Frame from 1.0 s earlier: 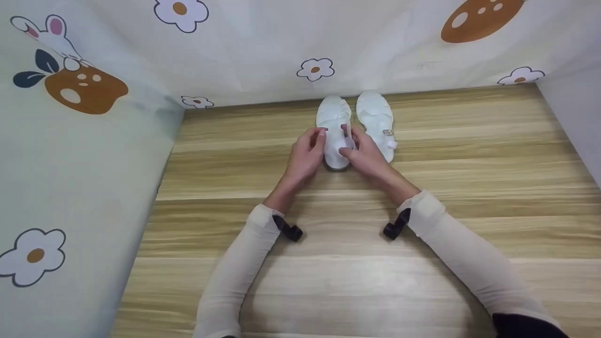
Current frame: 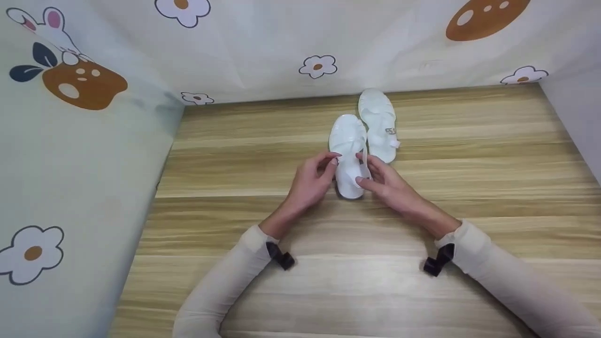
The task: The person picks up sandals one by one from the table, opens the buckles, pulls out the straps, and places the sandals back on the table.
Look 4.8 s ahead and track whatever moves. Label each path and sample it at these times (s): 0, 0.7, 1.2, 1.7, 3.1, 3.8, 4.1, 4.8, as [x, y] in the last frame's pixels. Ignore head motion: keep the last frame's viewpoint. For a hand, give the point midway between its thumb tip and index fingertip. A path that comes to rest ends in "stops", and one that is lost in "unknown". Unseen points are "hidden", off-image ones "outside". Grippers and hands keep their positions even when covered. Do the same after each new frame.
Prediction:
right hand: [353, 169] [361, 155] [337, 166] [341, 169] [341, 169] stops

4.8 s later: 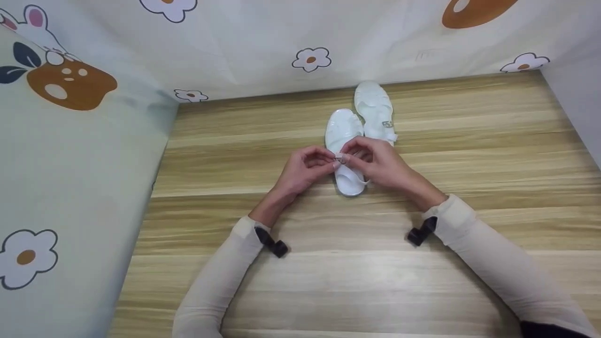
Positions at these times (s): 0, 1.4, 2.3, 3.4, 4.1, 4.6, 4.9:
right hand: [338, 159] [338, 159] [341, 160] [349, 158] [343, 152] [357, 136] [365, 147]

